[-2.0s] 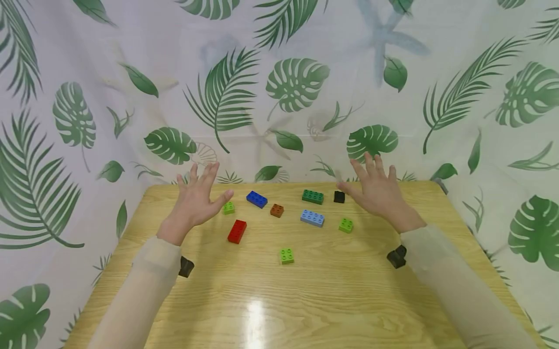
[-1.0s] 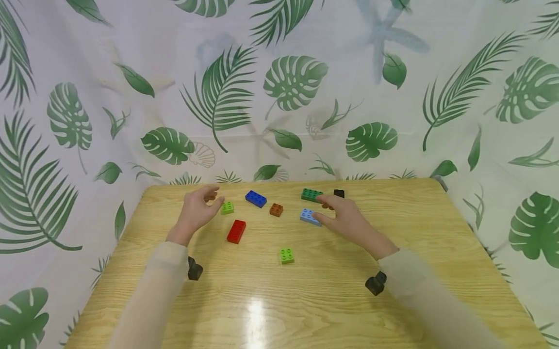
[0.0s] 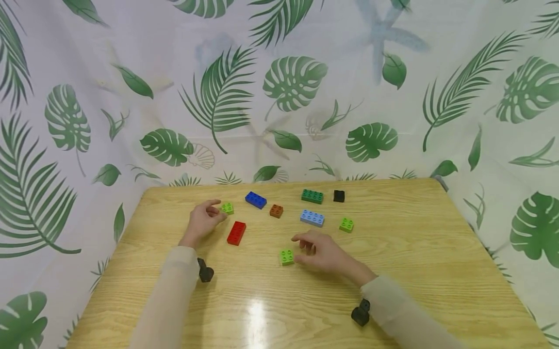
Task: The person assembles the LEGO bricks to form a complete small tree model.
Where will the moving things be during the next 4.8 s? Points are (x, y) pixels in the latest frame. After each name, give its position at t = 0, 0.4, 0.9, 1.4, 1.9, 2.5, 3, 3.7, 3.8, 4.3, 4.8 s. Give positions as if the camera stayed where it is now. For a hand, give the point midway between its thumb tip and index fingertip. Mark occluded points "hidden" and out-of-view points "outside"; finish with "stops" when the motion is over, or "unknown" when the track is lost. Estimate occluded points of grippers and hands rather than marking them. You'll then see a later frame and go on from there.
lime green square brick: (227, 208) (227, 208) (227, 209) (227, 206) (238, 208) (257, 222) (272, 231) (283, 245) (285, 246) (286, 250) (289, 251)
left hand: (237, 204) (239, 205) (239, 206) (240, 204) (250, 207) (268, 220) (281, 228) (291, 241) (292, 242) (294, 245) (295, 247)

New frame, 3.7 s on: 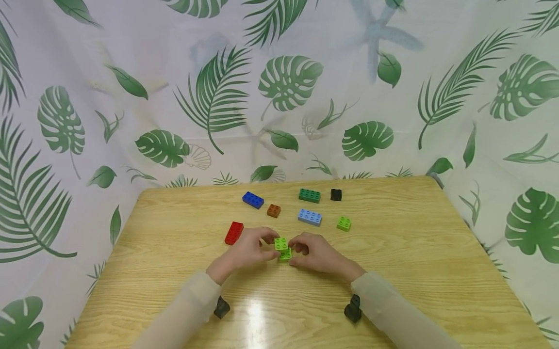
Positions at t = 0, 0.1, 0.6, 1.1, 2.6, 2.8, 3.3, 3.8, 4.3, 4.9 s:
right hand: (296, 247) (296, 247) (297, 247) (296, 246) (296, 247) (306, 236) (342, 217) (348, 219) stops

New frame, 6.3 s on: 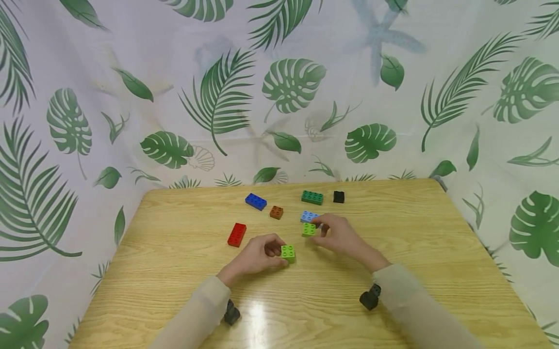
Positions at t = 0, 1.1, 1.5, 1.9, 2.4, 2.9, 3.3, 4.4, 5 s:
lime green square brick: (309, 230) (290, 243) (288, 247) stops
left hand: (295, 248) (295, 248) (295, 249) (294, 249) (295, 249) (295, 249) (295, 249) (255, 220) (253, 225)
right hand: (317, 227) (297, 240) stops

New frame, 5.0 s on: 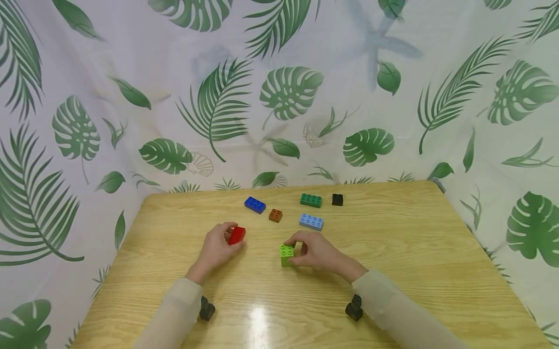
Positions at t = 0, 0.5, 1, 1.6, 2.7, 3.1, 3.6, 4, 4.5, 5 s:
red rectangular brick: (237, 236) (236, 237) (245, 238) (262, 243) (277, 251) stops
left hand: (253, 229) (252, 229) (260, 230) (277, 235) (293, 244) stops
right hand: (294, 247) (295, 248) (296, 250) (296, 250) (296, 249) (296, 249) (296, 249) (296, 249) (303, 238) (315, 217)

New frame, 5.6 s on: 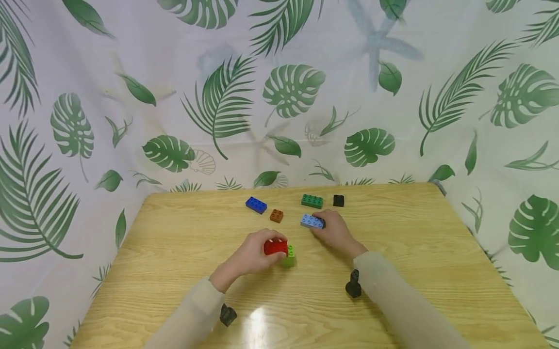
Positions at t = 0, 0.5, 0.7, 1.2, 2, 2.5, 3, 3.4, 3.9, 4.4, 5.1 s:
light blue rectangular brick: (313, 222) (312, 221) (310, 224) (306, 229) (302, 242) (302, 247) stops
left hand: (294, 241) (294, 241) (294, 241) (294, 241) (295, 241) (295, 241) (295, 241) (294, 242) (294, 242) (294, 243) (277, 214)
right hand: (317, 217) (316, 217) (315, 220) (311, 226) (306, 239) stops

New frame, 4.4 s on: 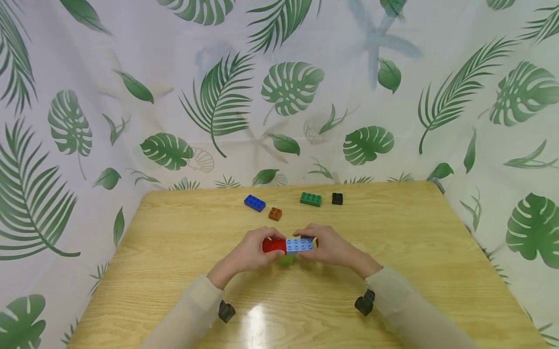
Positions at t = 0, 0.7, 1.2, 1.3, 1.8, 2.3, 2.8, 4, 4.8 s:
dark blue rectangular brick: (254, 203) (254, 203) (254, 203) (255, 202) (255, 203) (258, 206) (258, 207) (268, 221) (276, 235)
left hand: (293, 241) (275, 212) (264, 197) (263, 197) (266, 196) (268, 202) (267, 206) (276, 222) (283, 234)

